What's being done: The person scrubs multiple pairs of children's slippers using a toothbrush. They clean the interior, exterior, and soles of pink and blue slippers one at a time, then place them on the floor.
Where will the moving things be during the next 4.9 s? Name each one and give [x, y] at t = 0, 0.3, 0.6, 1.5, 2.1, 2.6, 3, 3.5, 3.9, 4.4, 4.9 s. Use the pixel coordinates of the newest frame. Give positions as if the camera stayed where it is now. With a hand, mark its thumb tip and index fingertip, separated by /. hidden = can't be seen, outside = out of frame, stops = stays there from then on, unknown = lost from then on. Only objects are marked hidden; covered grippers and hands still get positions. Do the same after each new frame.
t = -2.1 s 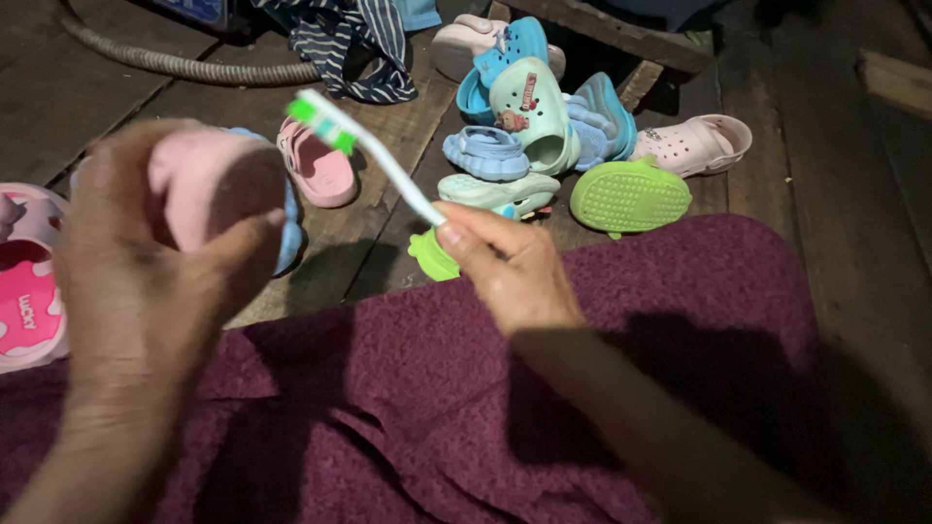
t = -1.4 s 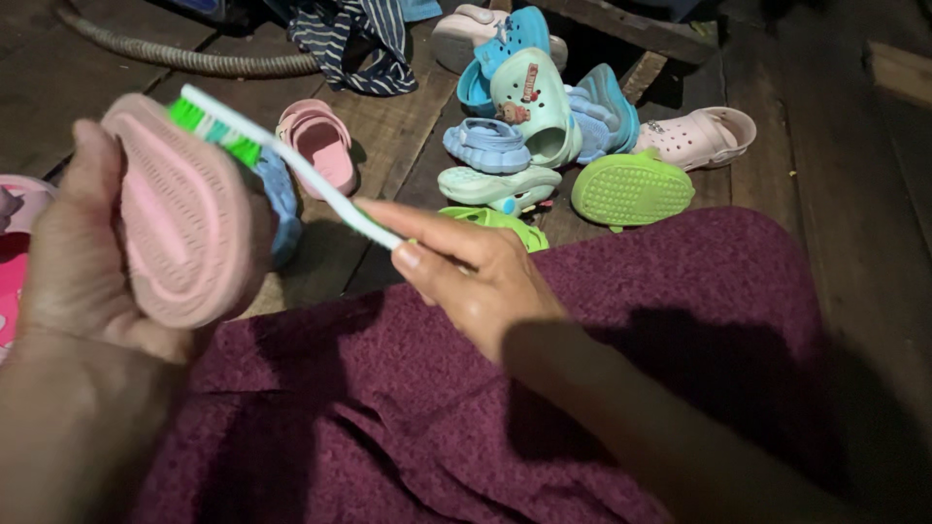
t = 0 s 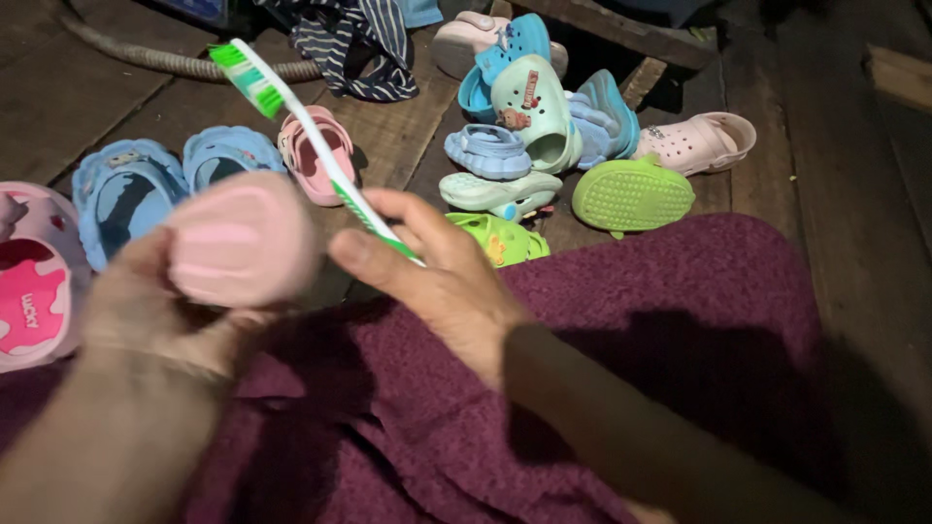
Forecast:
white and green toothbrush: [320, 153] [343, 139] [369, 130] [273, 278] [296, 254] [294, 250] [283, 260] [247, 294] [288, 258] [343, 188] [369, 197]
small pink slipper with heel strap: [245, 240] [306, 255] [363, 245] [133, 214] [187, 215] [170, 208] [142, 204] [104, 190] [152, 200] [211, 253] [211, 263]
left hand: [172, 229]/[221, 216] [233, 263]/[257, 250] [373, 290]/[323, 187] outside/[203, 173] [63, 174]/[215, 174] [23, 169]/[176, 178] outside/[176, 156] outside/[135, 183] outside/[150, 188] [131, 187]/[247, 208] [177, 178]/[274, 190]
right hand: [349, 247]/[356, 198] [353, 224]/[358, 204] [378, 181]/[383, 201] [358, 313]/[317, 302] [363, 294]/[316, 267] [364, 305]/[327, 279] [368, 324]/[334, 307] [338, 347]/[294, 320] [370, 310]/[333, 284] [434, 238]/[403, 211] [452, 230]/[424, 213]

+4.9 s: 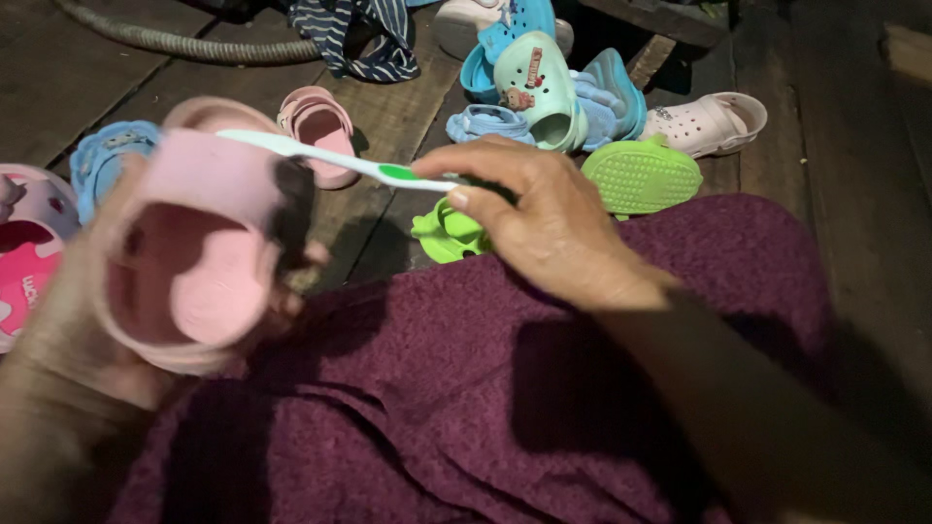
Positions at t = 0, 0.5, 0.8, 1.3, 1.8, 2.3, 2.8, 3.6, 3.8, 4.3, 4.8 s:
white and green toothbrush: [364, 167] [364, 149] [366, 161] [352, 166] [351, 158] [340, 168] [351, 149] [333, 190] [350, 174] [382, 121] [314, 211]
small pink slipper with heel strap: [201, 236] [217, 236] [209, 228] [202, 217] [254, 236] [163, 212] [175, 198] [209, 194] [232, 205] [207, 197] [176, 167]
left hand: [159, 144]/[265, 161] [164, 139]/[284, 169] [156, 133]/[280, 180] [139, 113]/[257, 146] [184, 117]/[287, 165] [115, 143]/[237, 172] [86, 171]/[222, 168] [15, 170]/[176, 204] [77, 160]/[184, 224] [69, 118]/[217, 142] [48, 144]/[195, 157]
right hand: [451, 202]/[421, 185] [451, 183]/[427, 162] [450, 197]/[425, 170] [443, 201]/[409, 177] [447, 193]/[417, 166] [432, 206]/[404, 175] [433, 214]/[410, 184] [436, 219]/[406, 200] [438, 211]/[408, 191] [452, 185]/[429, 149] [398, 257]/[364, 234]

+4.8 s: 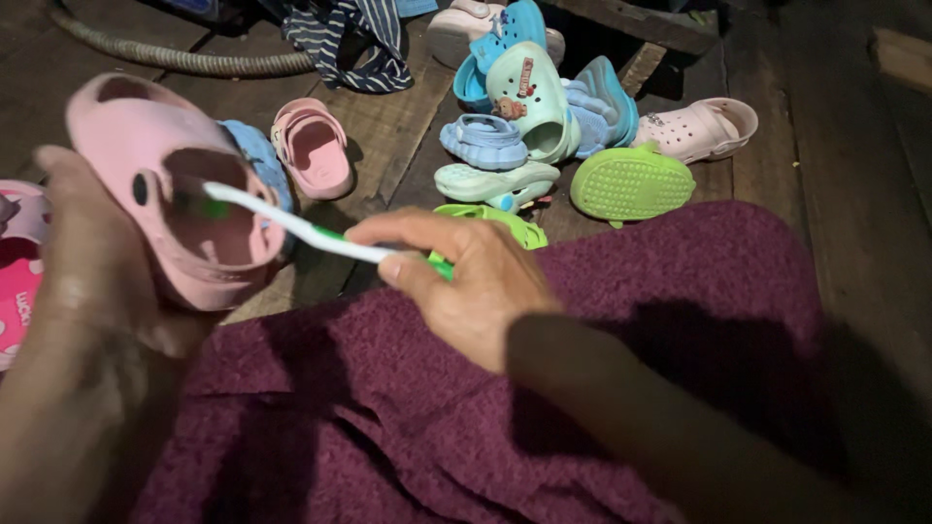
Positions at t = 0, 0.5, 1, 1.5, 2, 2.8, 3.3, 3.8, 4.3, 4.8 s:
white and green toothbrush: [309, 233] [301, 261] [310, 244] [266, 248] [337, 184] [359, 178] [372, 162] [302, 234] [267, 249] [299, 234]
small pink slipper with heel strap: [175, 192] [94, 152] [164, 174] [130, 180] [159, 210] [204, 236] [202, 229] [206, 207] [172, 201] [177, 187]
left hand: [51, 175]/[194, 182] outside/[104, 134] outside/[148, 127] outside/[188, 151] [14, 168]/[173, 167] [159, 169]/[247, 185] [145, 190]/[226, 208] [73, 190]/[210, 179] [28, 190]/[176, 166] [27, 174]/[179, 157]
right hand: [392, 275]/[358, 253] [403, 303]/[366, 276] [358, 285]/[323, 247] [334, 296]/[300, 257] [417, 236]/[391, 212] [442, 222]/[415, 200] [451, 199]/[423, 177] [372, 283]/[333, 245] [330, 307]/[290, 248] [353, 292]/[321, 231]

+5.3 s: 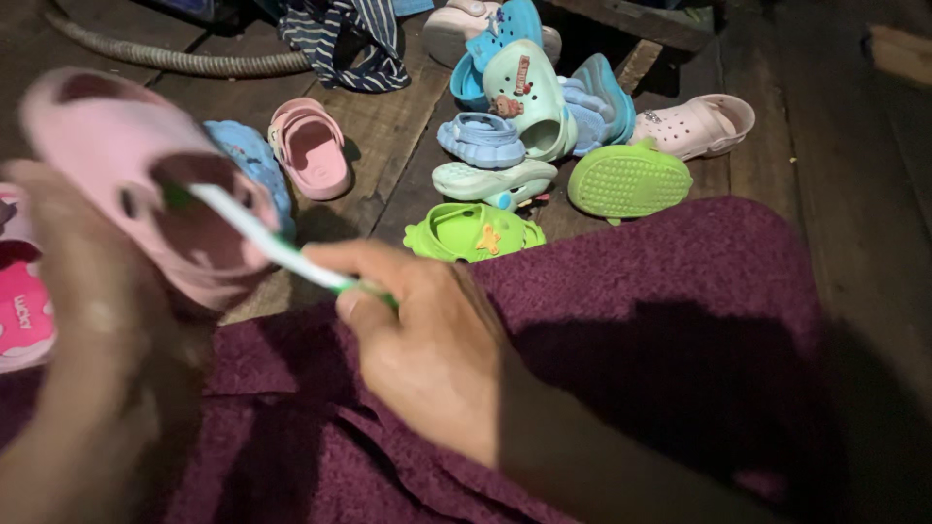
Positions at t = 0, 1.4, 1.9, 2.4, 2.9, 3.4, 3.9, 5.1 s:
white and green toothbrush: [277, 247] [331, 180] [362, 193] [306, 223] [258, 258] [284, 248] [284, 207] [300, 255]
small pink slipper with heel strap: [150, 186] [221, 256] [204, 242] [197, 201] [141, 200] [130, 194] [154, 205] [195, 212]
left hand: [58, 188]/[180, 181] [159, 175]/[264, 216] [189, 197]/[270, 225] [56, 188]/[202, 237] outside/[151, 195] [95, 198]/[163, 187] [49, 204]/[147, 196] [59, 176]/[218, 164]
right hand: [356, 303]/[318, 267] [414, 235]/[390, 207] [429, 233]/[409, 204] [404, 287]/[372, 259] [373, 310]/[342, 273] [378, 302]/[354, 264] [399, 276]/[370, 232] [375, 305]/[333, 264]

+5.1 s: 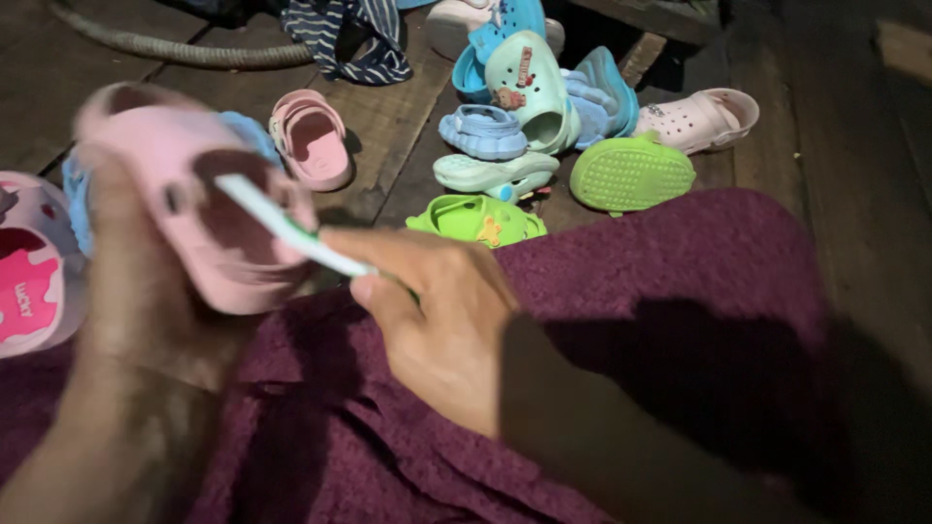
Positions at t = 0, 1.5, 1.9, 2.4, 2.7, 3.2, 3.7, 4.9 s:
white and green toothbrush: [303, 240] [332, 132] [379, 146] [338, 137] [310, 166] [395, 121] [363, 145] [412, 138]
small pink slipper with heel strap: [197, 196] [183, 201] [164, 165] [167, 208] [137, 216] [222, 172] [236, 161] [261, 163]
left hand: [58, 157]/[220, 147] [65, 136]/[208, 154] outside/[139, 78] outside/[159, 145] outside/[116, 97] [234, 155]/[185, 109] [286, 241]/[65, 56] [299, 227]/[90, 57]
right hand: [379, 291]/[336, 249] [428, 216]/[392, 168] [466, 223]/[432, 185] [457, 207]/[415, 155] [443, 229]/[406, 181] [475, 190]/[451, 130] [458, 218]/[426, 166] [467, 194]/[441, 142]

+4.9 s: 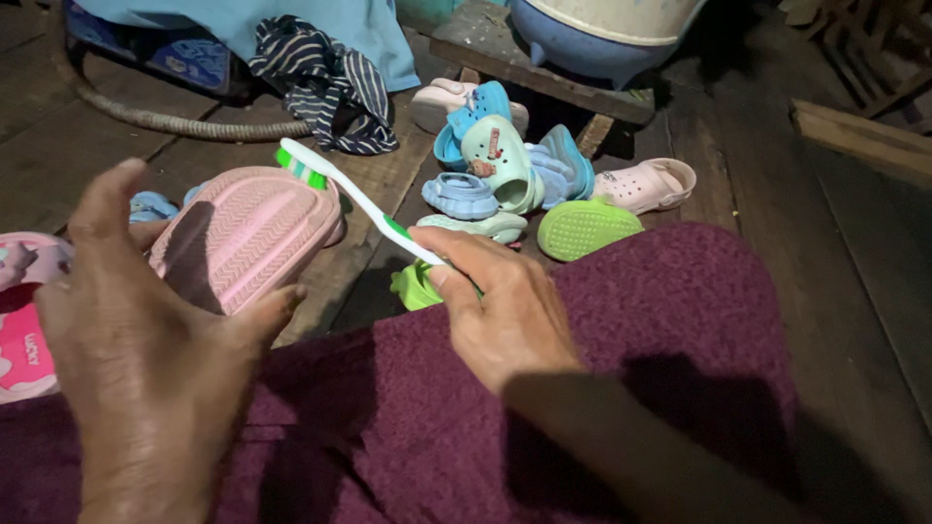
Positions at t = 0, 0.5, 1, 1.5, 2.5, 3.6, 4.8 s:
white and green toothbrush: [379, 218] [315, 263] [367, 247] [357, 199] [372, 158] [407, 156] [244, 325]
small pink slipper with heel strap: [245, 240] [208, 249] [176, 314] [267, 262] [342, 190] [335, 176] [335, 176]
small light blue slipper: [459, 195] [459, 195] [459, 195] [459, 195] [459, 195] [424, 194] [142, 300]
left hand: [277, 295]/[108, 162] [184, 231]/[196, 237] [78, 274]/[184, 277] [240, 262]/[285, 243] [289, 205]/[288, 212] [316, 242]/[313, 228] outside/[150, 238]
right hand: [427, 264]/[404, 221] [399, 306]/[369, 265] [384, 332]/[386, 305] [331, 273]/[320, 258] [383, 207]/[374, 192] [445, 207]/[431, 185] [310, 341]/[286, 326]

